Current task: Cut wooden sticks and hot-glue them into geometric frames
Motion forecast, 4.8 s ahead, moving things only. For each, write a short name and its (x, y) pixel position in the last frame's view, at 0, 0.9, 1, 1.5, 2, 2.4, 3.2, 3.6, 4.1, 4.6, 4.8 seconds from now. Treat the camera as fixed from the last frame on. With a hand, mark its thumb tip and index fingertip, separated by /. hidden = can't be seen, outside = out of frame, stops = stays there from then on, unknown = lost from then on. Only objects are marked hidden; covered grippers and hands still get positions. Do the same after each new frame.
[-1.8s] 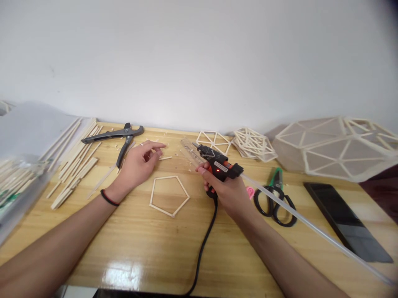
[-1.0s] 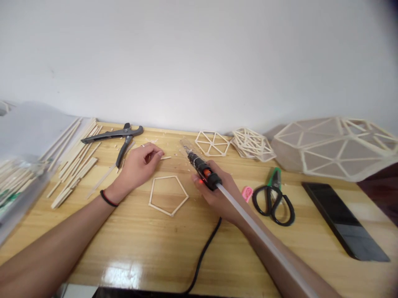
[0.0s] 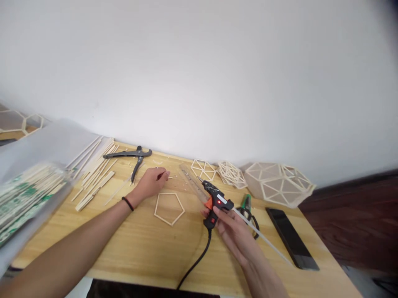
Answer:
left hand: (169, 172)/(165, 182) (164, 190)/(161, 196) (163, 193)/(161, 197) (163, 190)/(163, 196) (164, 191)/(162, 195) (163, 191)/(161, 196) stops
right hand: (214, 206)/(210, 203) (207, 210)/(208, 214) (198, 208)/(197, 210) (178, 191)/(175, 193) (178, 192)/(177, 194) (179, 193)/(176, 197) (178, 194)/(175, 197) (178, 196)/(176, 201) (178, 198)/(176, 201) (177, 197)/(173, 198) (178, 197)/(174, 197)

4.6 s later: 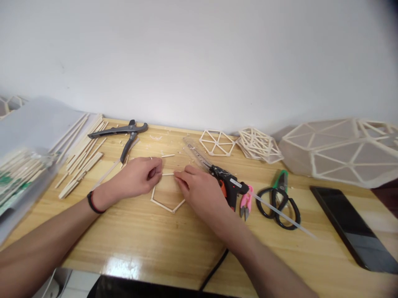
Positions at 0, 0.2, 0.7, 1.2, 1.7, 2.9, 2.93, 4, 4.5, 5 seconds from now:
left hand: (159, 174)/(154, 178) (158, 175)/(155, 178) (157, 200)/(162, 177) (155, 198)/(162, 181) (157, 200)/(161, 182) (157, 200)/(162, 182) (157, 200)/(162, 182) stops
right hand: (177, 178)/(174, 179) (178, 178)/(174, 178) (190, 190)/(187, 192) (191, 192)/(191, 196) (191, 193)/(194, 200) (175, 212)/(172, 213) (175, 212)/(172, 213) (175, 214)/(174, 218) (177, 210)/(177, 222) (179, 210)/(176, 216)

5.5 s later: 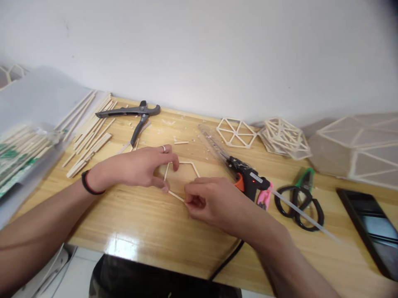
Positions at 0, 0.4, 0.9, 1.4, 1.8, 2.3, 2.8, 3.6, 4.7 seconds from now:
black hot glue gun with orange trigger: (249, 176) (249, 176) (249, 176) (249, 176) (249, 176) (249, 176) (249, 176) (257, 168) (255, 186)
left hand: (169, 188)/(175, 172) (168, 188)/(175, 172) (168, 187)/(174, 172) (168, 187)/(175, 171) (169, 187)/(175, 171) (169, 186)/(173, 172) (191, 195)/(200, 188) (191, 185)/(201, 175) (194, 159)/(198, 162)
right hand: (194, 203)/(194, 210) (208, 168)/(206, 173) (208, 184)/(204, 189) (209, 185)/(209, 193) (207, 184)/(205, 190) (205, 182)/(204, 190) (269, 192)/(266, 209) (249, 184)/(250, 190) (238, 193)/(233, 190)

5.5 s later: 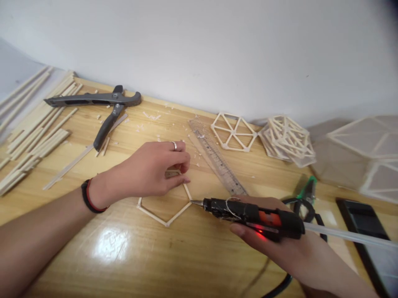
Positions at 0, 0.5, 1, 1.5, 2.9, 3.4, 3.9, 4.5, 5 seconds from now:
black hot glue gun with orange trigger: (252, 216) (255, 218) (252, 215) (252, 217) (255, 211) (250, 214) (246, 208) stops
right hand: (225, 219)/(231, 233) (226, 221)/(230, 230) (227, 222)/(225, 220) (227, 223)/(231, 229) (229, 220)/(227, 214) (226, 222)/(229, 224) (226, 218)/(225, 205) (227, 217)/(226, 197) (228, 218)/(226, 201)

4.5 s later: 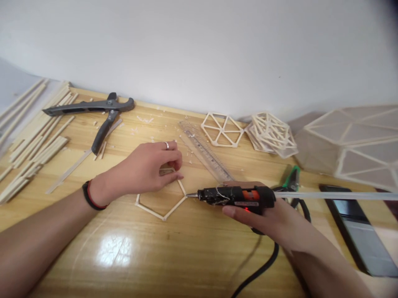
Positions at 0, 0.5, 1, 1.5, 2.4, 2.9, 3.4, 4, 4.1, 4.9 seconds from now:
right hand: (218, 206)/(218, 190) (218, 208)/(218, 193) (217, 205)/(218, 201) (217, 209)/(216, 196) (215, 206)/(213, 199) (214, 209)/(214, 200) (218, 209)/(220, 203) (215, 206)/(215, 200) (217, 205)/(216, 197) (217, 208)/(216, 193)

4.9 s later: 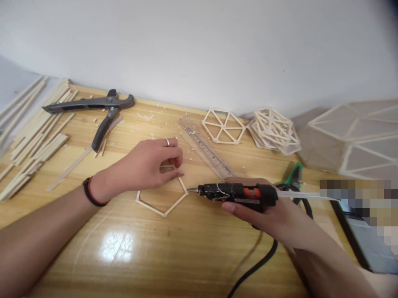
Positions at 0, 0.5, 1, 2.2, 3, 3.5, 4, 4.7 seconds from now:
right hand: (218, 204)/(217, 190) (222, 206)/(222, 194) (219, 205)/(222, 201) (222, 204)/(223, 198) (218, 205)/(220, 199) (217, 207)/(221, 201) (218, 211)/(228, 212) (222, 209)/(225, 202)

